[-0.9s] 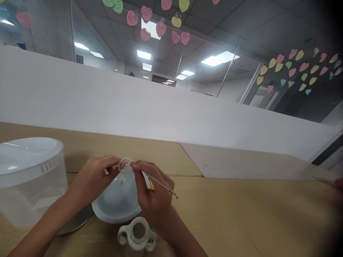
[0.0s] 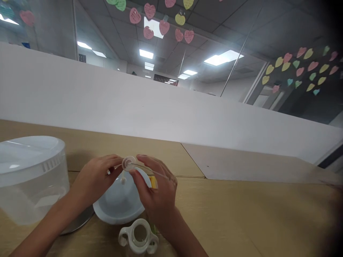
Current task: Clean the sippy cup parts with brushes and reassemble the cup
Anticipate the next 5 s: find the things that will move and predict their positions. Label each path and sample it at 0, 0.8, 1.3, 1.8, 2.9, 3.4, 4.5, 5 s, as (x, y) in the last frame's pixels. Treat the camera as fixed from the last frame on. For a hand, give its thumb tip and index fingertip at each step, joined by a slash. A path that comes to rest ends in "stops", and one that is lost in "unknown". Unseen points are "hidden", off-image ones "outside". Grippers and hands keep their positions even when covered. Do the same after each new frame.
clear straw with round valve disc: (129, 164) (130, 167) (129, 167) (127, 170) (134, 171) (135, 173) (136, 169) (146, 178)
thin wire straw brush: (152, 171) (161, 190) (153, 198) (134, 189) (163, 177) (155, 176) (138, 166) (183, 174)
left hand: (123, 165)/(125, 169) (125, 165)/(127, 170) (123, 166)/(125, 170) (123, 167)/(127, 171) (128, 170)/(132, 173) (130, 174)/(134, 178) (133, 174)/(136, 181) (136, 177)/(137, 187)
right hand: (139, 171)/(138, 162) (168, 176)/(158, 195) (157, 185)/(149, 203) (145, 195)/(140, 213) (191, 180)/(183, 175) (167, 177)/(162, 179) (140, 161)/(139, 164) (219, 170)/(217, 175)

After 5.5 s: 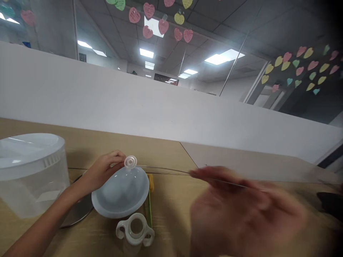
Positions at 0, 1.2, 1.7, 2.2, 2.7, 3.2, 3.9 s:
clear straw with round valve disc: (130, 163) (127, 163) (132, 164) (125, 168) (128, 179) (129, 177) (133, 172)
thin wire straw brush: (188, 173) (138, 164) (144, 160) (215, 167) (141, 163) (136, 171) hidden
left hand: (127, 162)/(129, 167) (123, 163)/(128, 166) (126, 163)/(129, 169) (119, 168)/(121, 172) (118, 191)/(122, 193) unknown
right hand: (232, 191)/(231, 176) (144, 170)/(140, 164) (153, 161)/(149, 159) (261, 177)/(261, 177) (144, 153)/(142, 154) (147, 168)/(146, 171) (124, 175)/(128, 166)

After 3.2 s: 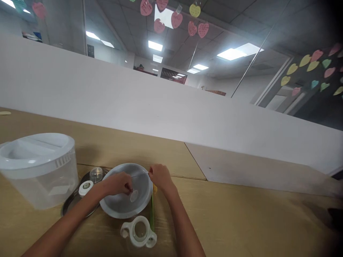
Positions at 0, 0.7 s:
right hand: (151, 171)/(150, 174) (130, 186)/(134, 175)

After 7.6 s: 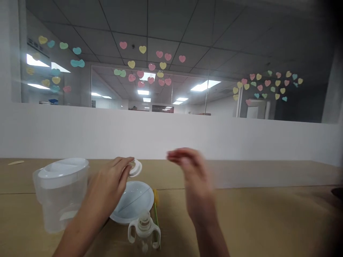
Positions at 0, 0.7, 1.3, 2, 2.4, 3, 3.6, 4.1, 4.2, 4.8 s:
white screw collar with nipple: (135, 168) (143, 176) (144, 175) (149, 183) (135, 205) (135, 218) (135, 219) (135, 219) (135, 219) (135, 224)
sippy cup body with two handles: (144, 234) (144, 234) (144, 234) (144, 234) (136, 233) (135, 235) stops
left hand: (128, 167)/(134, 161) (133, 168)/(140, 165) (137, 171)/(147, 167) (143, 240)/(136, 202) (139, 234)/(129, 203) (140, 235)/(130, 205) (139, 234)/(130, 216) (141, 235)/(132, 214) (140, 234)/(130, 219) (139, 234)/(133, 211)

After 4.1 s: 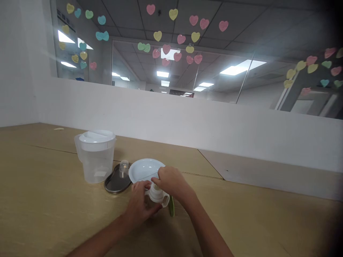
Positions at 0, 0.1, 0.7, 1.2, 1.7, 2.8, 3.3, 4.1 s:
clear dome cap: (124, 168) (124, 168) (124, 168) (124, 168) (124, 168) (125, 166) (122, 165) (151, 177)
sippy cup body with two handles: (156, 203) (156, 203) (157, 204) (155, 206) (154, 206) (153, 199) (153, 199) (149, 201)
left hand: (159, 203)/(152, 186) (159, 203)/(150, 189) (158, 202)/(153, 183) (159, 202)/(154, 182) (159, 202)/(156, 183) (127, 174)/(127, 165) (122, 168)/(123, 160) (148, 195)/(143, 174)
right hand: (155, 178)/(161, 180) (154, 176)/(161, 179) (149, 187)/(155, 176) (152, 185)/(153, 179) (155, 184)/(154, 180) (165, 181)/(163, 176) (191, 176)/(183, 165) (152, 177)/(149, 168)

